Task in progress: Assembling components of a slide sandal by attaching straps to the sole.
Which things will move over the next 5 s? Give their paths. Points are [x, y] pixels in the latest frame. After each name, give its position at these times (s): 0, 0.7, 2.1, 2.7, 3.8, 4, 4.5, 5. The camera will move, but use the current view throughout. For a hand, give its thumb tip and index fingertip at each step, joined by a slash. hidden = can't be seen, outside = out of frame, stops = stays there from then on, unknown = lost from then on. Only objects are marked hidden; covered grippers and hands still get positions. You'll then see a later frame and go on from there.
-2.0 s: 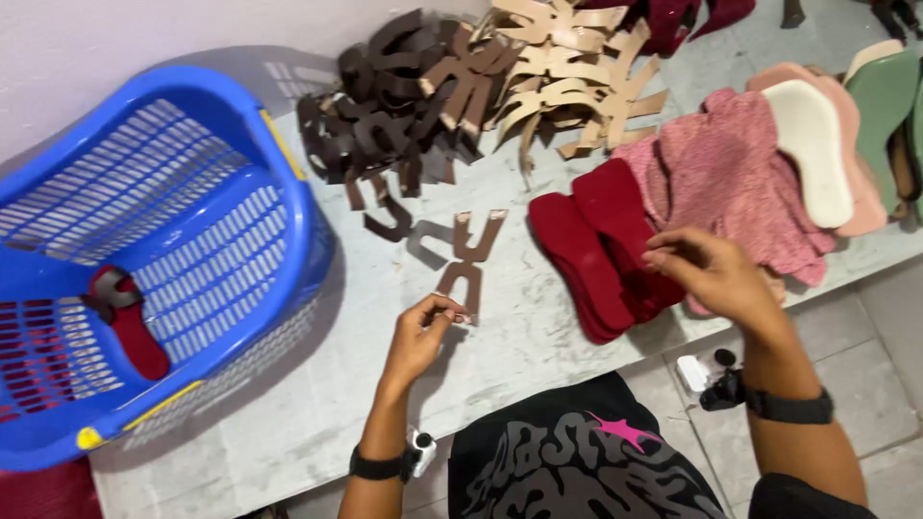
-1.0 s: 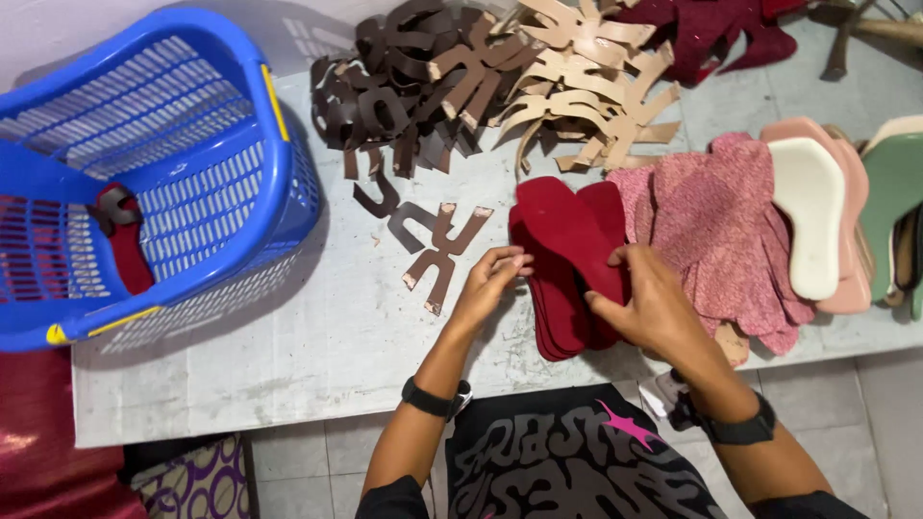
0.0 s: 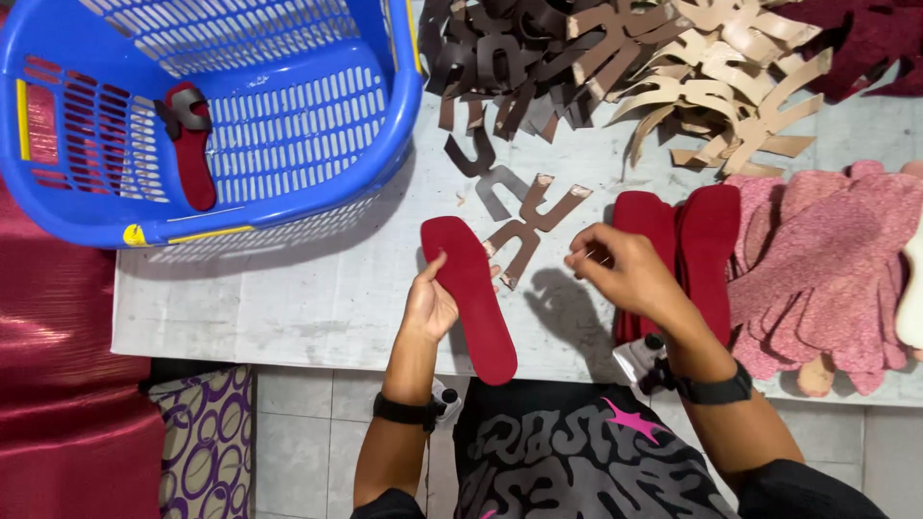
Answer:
red sandal insole: [473, 297] [426, 280] [444, 252] [453, 254] [461, 253] [460, 255] [461, 264] [473, 272]
brown H-shaped sandal strap: [529, 226] [526, 221] [535, 221] [518, 216] [555, 216] [555, 226] [564, 222] [549, 241]
left hand: [442, 250]/[471, 246] [412, 247]/[429, 233] [446, 224]/[451, 201] [451, 224]/[465, 213] [465, 224]/[470, 207] [469, 231]/[470, 212] [470, 240]/[471, 221] [479, 247]/[476, 227]
right hand: [572, 259]/[576, 253] [530, 231]/[551, 197] [535, 226]/[551, 228] [502, 219]/[543, 208] [557, 212]/[580, 168] [583, 223]/[561, 213] [573, 231]/[578, 213] [555, 239]/[553, 229]

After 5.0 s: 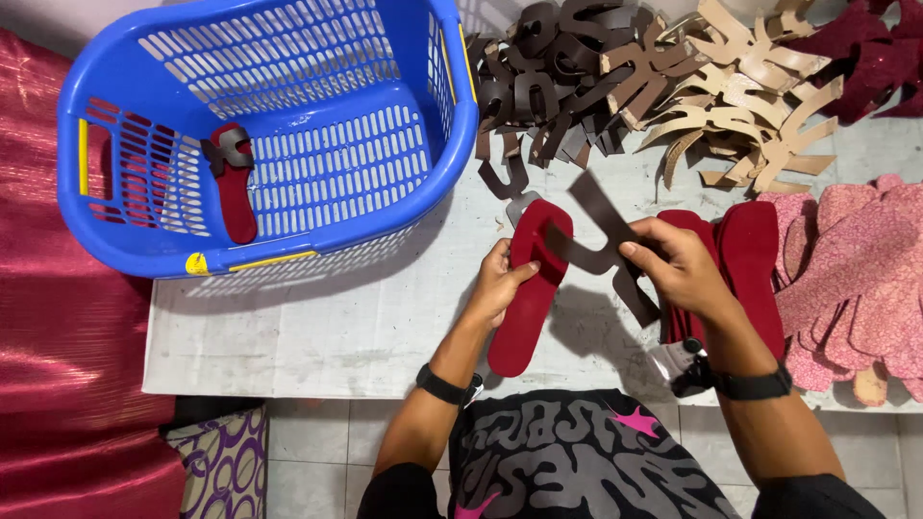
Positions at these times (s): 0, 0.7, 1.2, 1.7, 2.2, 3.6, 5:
red sandal insole: [529, 290] [546, 295] [549, 286] [552, 294] [563, 303] [556, 319] [555, 306]
brown H-shaped sandal strap: [617, 252] [578, 256] [586, 251] [579, 255] [581, 267] [568, 279] [558, 280]
left hand: [537, 265]/[532, 247] [548, 277]/[553, 260] [548, 277]/[507, 219] [559, 291]/[531, 209] [534, 279]/[545, 234] [545, 271]/[543, 254] [531, 254]/[528, 245]
right hand: [624, 250]/[619, 242] [577, 240]/[574, 237] [587, 242]/[586, 239] [579, 247]/[579, 242] [581, 256]/[580, 252] [562, 267]/[563, 268] [595, 271]/[590, 243]

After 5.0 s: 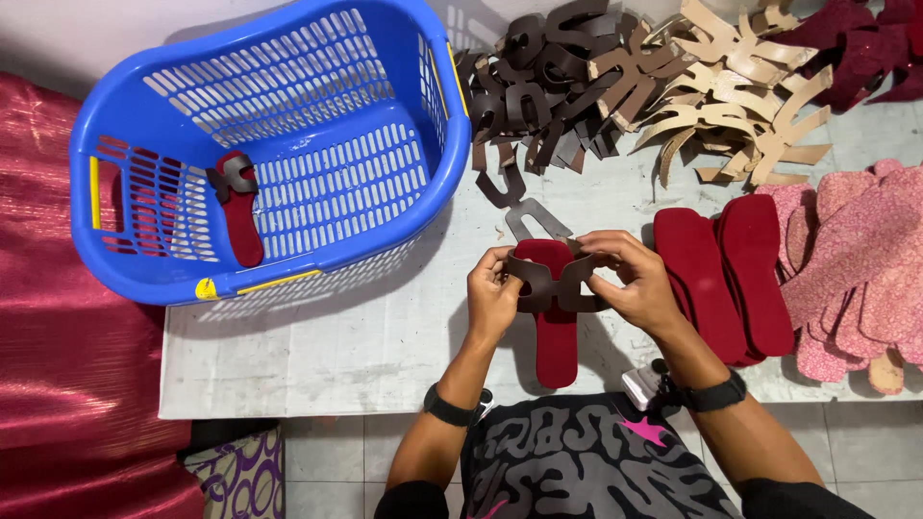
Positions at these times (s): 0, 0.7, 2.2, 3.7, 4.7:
red sandal insole: [554, 313] [556, 327] [546, 331] [560, 377] [655, 344]
brown H-shaped sandal strap: [555, 287] [557, 293] [561, 302] [590, 345] [681, 310]
left hand: [527, 263]/[524, 254] [529, 281]/[530, 257] [550, 278]/[552, 275] [576, 322]/[561, 296] [653, 322]/[647, 287]
right hand: [590, 275]/[582, 249] [591, 285]/[588, 264] [570, 284]/[563, 275] [600, 336]/[586, 318] [688, 294]/[672, 275]

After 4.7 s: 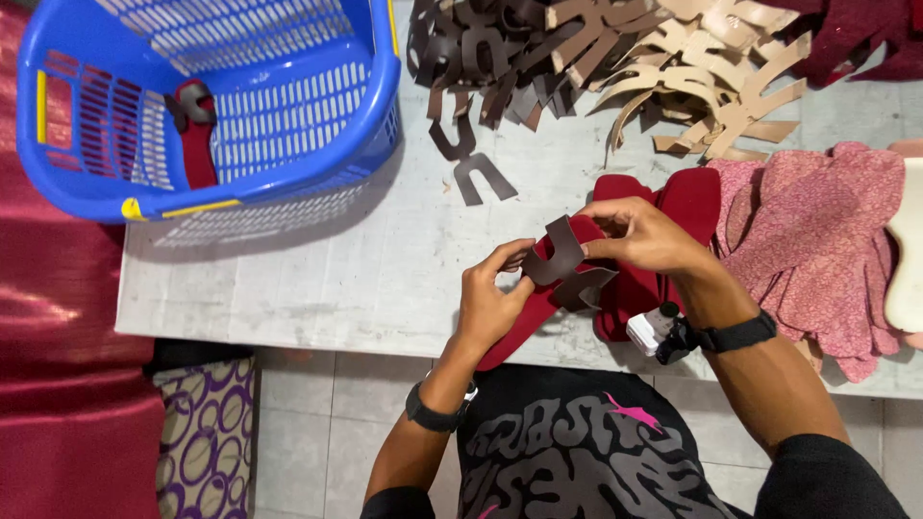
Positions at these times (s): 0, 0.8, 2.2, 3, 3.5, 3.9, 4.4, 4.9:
red sandal insole: [538, 298] [539, 297] [395, 306] [427, 304] [416, 312] [414, 313] [428, 288] [428, 285]
brown H-shaped sandal strap: [568, 268] [561, 263] [420, 276] [431, 283] [413, 293] [411, 291] [414, 261] [405, 253]
left hand: [535, 276]/[532, 240] [536, 267]/[544, 258] [395, 277]/[404, 263] [389, 242]/[423, 248] [410, 263]/[430, 255] [409, 264]/[427, 258] [398, 233]/[416, 228] [396, 228]/[414, 223]
right hand: [582, 253]/[572, 234] [567, 247]/[559, 234] [425, 259]/[419, 250] [430, 261]/[422, 249] [401, 271]/[406, 223] [400, 267]/[434, 223] [465, 241]/[476, 235] [424, 269]/[430, 232]

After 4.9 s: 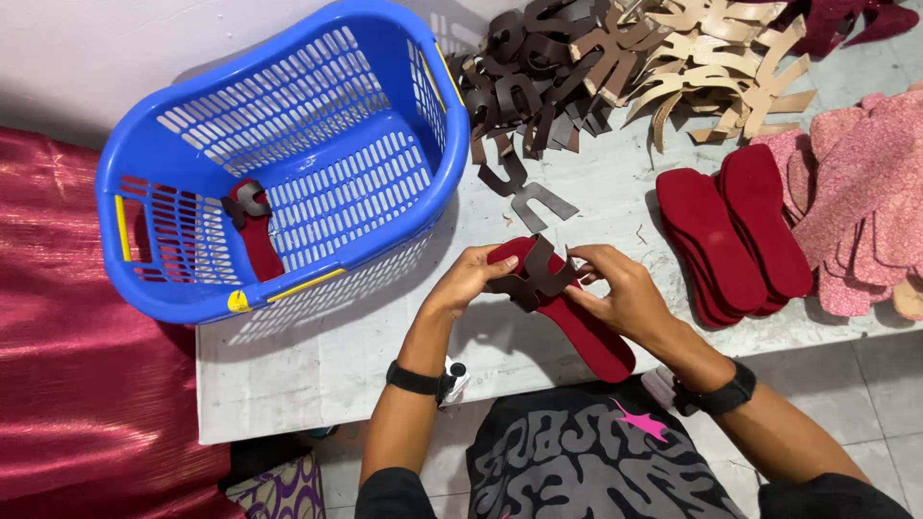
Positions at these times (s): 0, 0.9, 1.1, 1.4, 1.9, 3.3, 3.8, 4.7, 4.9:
red sandal insole: [567, 307] [575, 314] [574, 315] [574, 315] [582, 312] [593, 317] [601, 304] [685, 291] [696, 283]
brown H-shaped sandal strap: [535, 281] [539, 283] [541, 283] [541, 282] [548, 283] [553, 294] [556, 282] [643, 265] [652, 256]
left hand: [516, 260]/[524, 254] [522, 266]/[532, 260] [524, 269]/[533, 263] [523, 269]/[533, 263] [528, 269]/[536, 261] [538, 283]/[550, 274] [541, 271]/[553, 266] [627, 260]/[634, 254] [640, 242]/[642, 232]
right hand: [568, 290]/[570, 252] [571, 290]/[563, 259] [570, 292]/[565, 261] [573, 293]/[566, 258] [578, 280]/[569, 271] [572, 292]/[564, 278] [581, 277]/[579, 275] [663, 262]/[674, 266] [675, 250]/[678, 253]

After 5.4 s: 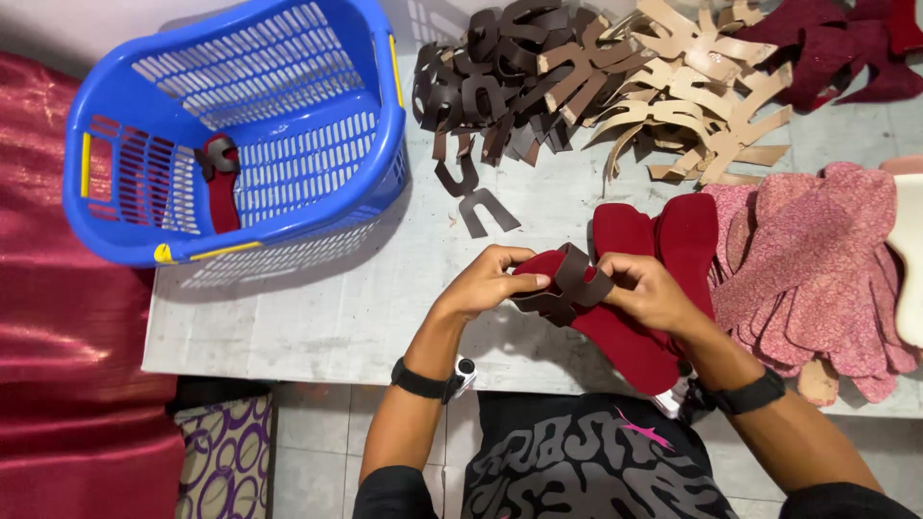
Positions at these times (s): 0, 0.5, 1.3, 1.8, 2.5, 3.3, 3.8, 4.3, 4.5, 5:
red sandal insole: [604, 320] [609, 319] [605, 318] [613, 325] [599, 297] [547, 284] [467, 285] [405, 297] [390, 295] [360, 303]
brown H-shaped sandal strap: [565, 288] [571, 284] [573, 278] [572, 283] [550, 259] [495, 252] [434, 256] [380, 269] [365, 268] [335, 271]
left hand: [545, 280]/[553, 276] [554, 269]/[560, 262] [558, 260]/[558, 257] [560, 267]/[560, 264] [536, 243]/[541, 255] [478, 242]/[489, 240] [410, 250]/[422, 250] [357, 261]/[369, 251] [345, 256]/[357, 252] [311, 260]/[322, 259]
right hand: [592, 290]/[599, 293] [598, 289]/[602, 291] [593, 282]/[590, 284] [597, 286]/[587, 282] [580, 257]/[569, 257] [522, 249]/[510, 249] [455, 250]/[452, 253] [396, 269]/[401, 274] [383, 268]/[384, 270] [357, 272]/[360, 278]

